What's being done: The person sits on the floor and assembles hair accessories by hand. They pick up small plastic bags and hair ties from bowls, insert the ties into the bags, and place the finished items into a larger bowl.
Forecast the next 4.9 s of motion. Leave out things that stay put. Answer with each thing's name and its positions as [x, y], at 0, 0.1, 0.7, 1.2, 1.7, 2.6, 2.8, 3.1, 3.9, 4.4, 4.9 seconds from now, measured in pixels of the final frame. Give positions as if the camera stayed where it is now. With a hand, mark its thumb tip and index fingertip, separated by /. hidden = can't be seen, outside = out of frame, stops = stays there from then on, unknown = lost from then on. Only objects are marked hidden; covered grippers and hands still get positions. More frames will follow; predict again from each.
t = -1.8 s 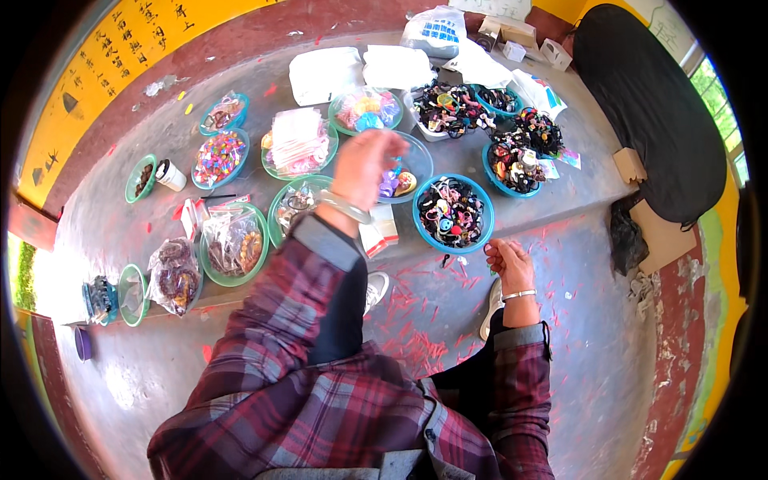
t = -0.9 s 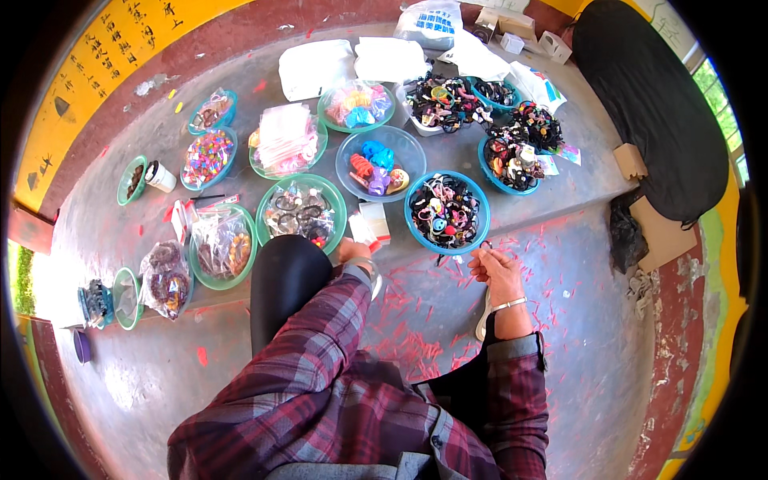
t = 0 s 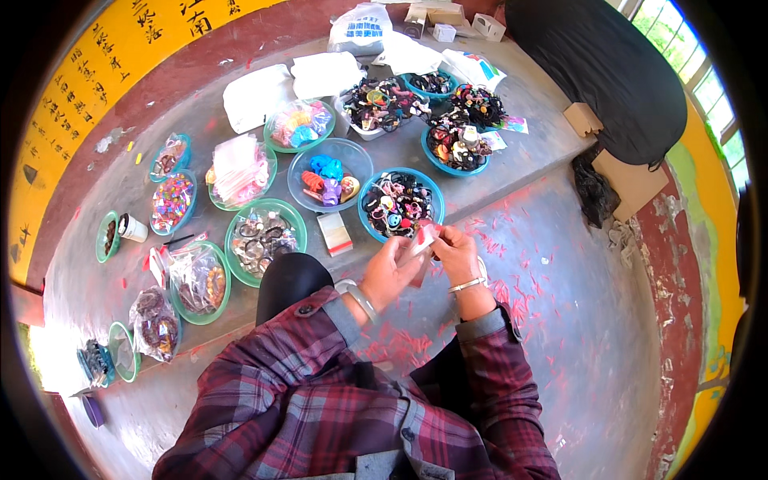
stack of small clear bags with red strips: [421, 250] [420, 250] [411, 255] [410, 251] [410, 248] [411, 252] [411, 253] [406, 245] [374, 230] [332, 241] [330, 235]
single small clear bag with red strip: hidden hidden hidden hidden hidden [433, 230] [435, 230] [442, 228] [475, 223] [452, 226] [431, 226]
left hand: [416, 256]/[413, 247] [416, 252]/[414, 245] [401, 237]/[417, 238] [402, 239]/[415, 236] [402, 238]/[413, 233] [407, 243]/[410, 246] [408, 245]/[408, 247] [398, 240]/[404, 244] [366, 224]/[375, 222] [324, 241]/[326, 242] [360, 218]/[364, 217]
right hand: [430, 232]/[426, 232] [431, 236]/[427, 235] [436, 230]/[428, 230] [445, 231]/[436, 231] [448, 230]/[443, 231] [447, 225]/[441, 226] [449, 225]/[441, 225] [456, 224]/[450, 223] [500, 220]/[494, 218] [474, 220]/[467, 220] [447, 225]/[439, 227]

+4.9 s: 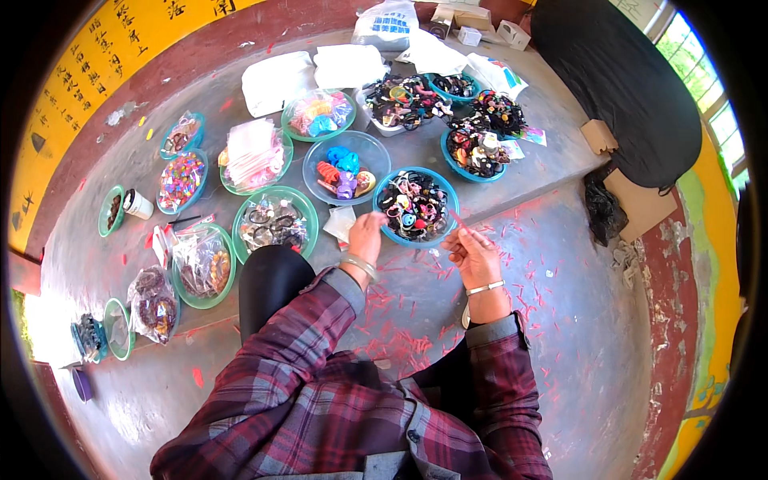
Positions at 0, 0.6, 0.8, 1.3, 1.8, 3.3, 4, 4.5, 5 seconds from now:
single small clear bag with red strip: [449, 230] [435, 236] [432, 234] [420, 233] [438, 226] [443, 226] stops
left hand: [377, 215]/[381, 214] [430, 231]/[431, 234] [422, 224]/[424, 228] [414, 218]/[418, 221] [429, 230]/[429, 230] [434, 238]/[437, 238] [432, 245]/[427, 236] [438, 251]/[438, 229] [426, 233]/[428, 230]
right hand: [465, 231]/[457, 232] [440, 246]/[439, 249] [440, 248]/[436, 249] [436, 251]/[435, 248] [445, 243]/[440, 243] [445, 244]/[446, 242] [437, 242]/[434, 234] [449, 239]/[441, 231] [445, 242]/[439, 240]

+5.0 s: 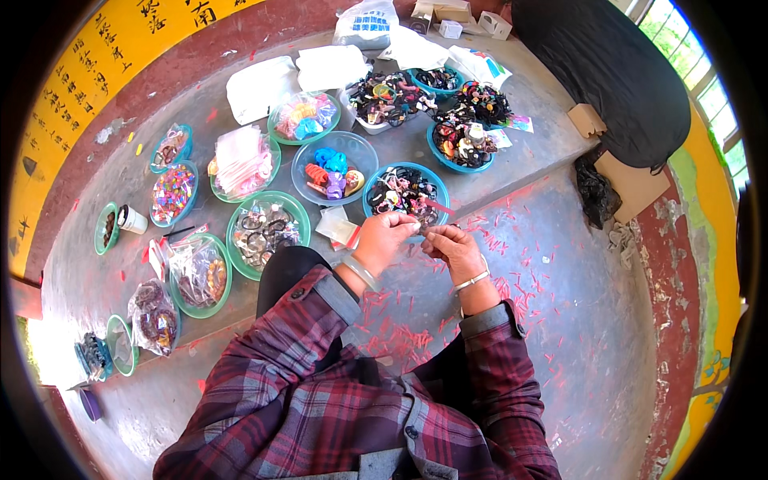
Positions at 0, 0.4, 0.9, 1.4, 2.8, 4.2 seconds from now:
single small clear bag with red strip: [432, 218] [426, 216] [428, 216] [424, 216] [420, 248] [381, 174]
left hand: [415, 227]/[416, 223] [419, 227]/[417, 223] [424, 229]/[427, 226] [418, 229]/[418, 231] [422, 257]/[425, 249] [376, 166]/[385, 172]
right hand: [434, 234]/[428, 232] [429, 240]/[427, 239] [433, 241]/[432, 236] [452, 227]/[455, 220] [423, 255]/[420, 253] [453, 210]/[451, 202]

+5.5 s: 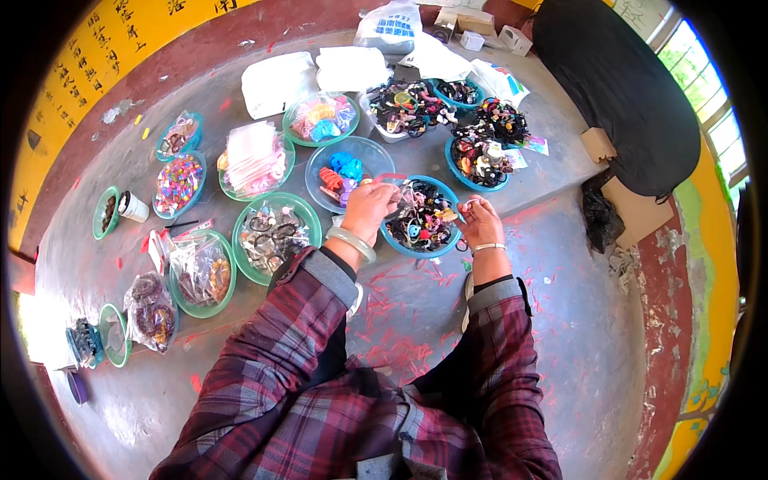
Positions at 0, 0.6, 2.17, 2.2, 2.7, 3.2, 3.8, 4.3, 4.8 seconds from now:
single small clear bag with red strip: [390, 192] [439, 235] [434, 241] [435, 243] [432, 233] [431, 231] [427, 232] [430, 245] [433, 247]
hair tie with pink ornament: [455, 215] [462, 219] [446, 237] [445, 238] [446, 232] [457, 231] [455, 230] [441, 240] [440, 243]
left hand: [391, 184]/[399, 189] [435, 238]/[451, 227] [422, 222]/[434, 226] [423, 222]/[435, 227] [416, 209]/[419, 215] [410, 198]/[413, 200] [421, 220]/[424, 225] [430, 238]/[437, 239] [439, 252]/[446, 246]
right hand: [476, 200]/[474, 197] [483, 212]/[476, 211] [455, 222]/[448, 225] [452, 224]/[445, 226] [445, 239]/[443, 221] [464, 225]/[461, 219] [455, 229]/[455, 220] [443, 239]/[442, 233] [449, 241]/[447, 232]

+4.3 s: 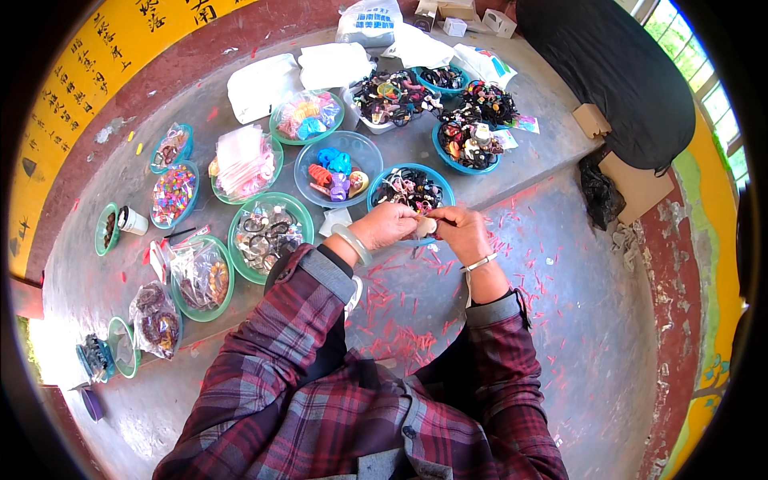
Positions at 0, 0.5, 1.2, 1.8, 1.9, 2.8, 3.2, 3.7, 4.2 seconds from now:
left hand: [418, 223]/[426, 224] [426, 237]/[434, 230] [424, 238]/[431, 232] [426, 223]/[432, 221] [422, 216]/[431, 213] [423, 217]/[432, 212] [418, 205]/[431, 209] stops
right hand: [431, 223]/[429, 217] [437, 224]/[435, 216] [437, 219]/[435, 213] [430, 224]/[429, 209] [435, 218]/[439, 197] [436, 219]/[432, 214] [436, 218]/[435, 205] [431, 220]/[427, 214] [429, 226]/[428, 214]

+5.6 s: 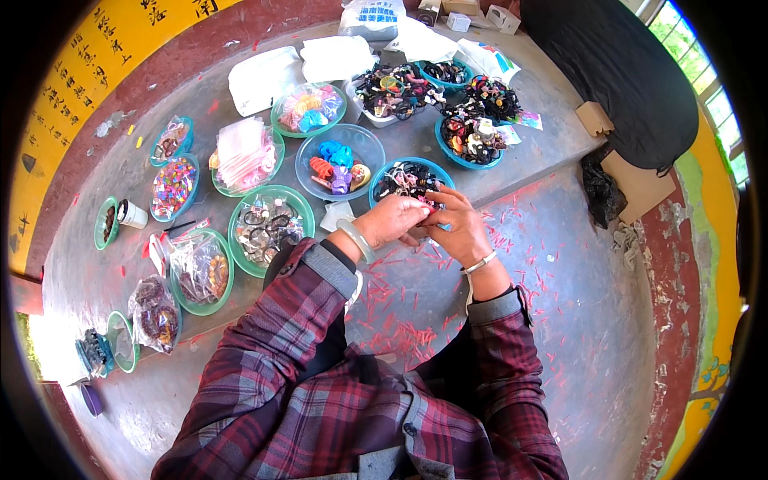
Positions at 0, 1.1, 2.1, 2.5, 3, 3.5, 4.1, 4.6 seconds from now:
single small clear bag with red strip: [422, 220] [426, 208] [429, 207] [431, 210] [434, 209] [433, 207] [424, 209] [424, 206]
left hand: [429, 210]/[436, 214] [420, 194]/[432, 200] [419, 182]/[432, 188] [425, 200]/[429, 202] [425, 201]/[432, 204] [430, 200]/[437, 198] [422, 194]/[430, 194] [416, 189]/[428, 189]
right hand: [432, 228]/[426, 219] [429, 221]/[430, 215] [441, 205]/[441, 198] [450, 201]/[445, 197] [447, 206]/[443, 203] [448, 207]/[444, 203] [444, 207]/[441, 207] [457, 202]/[452, 201]

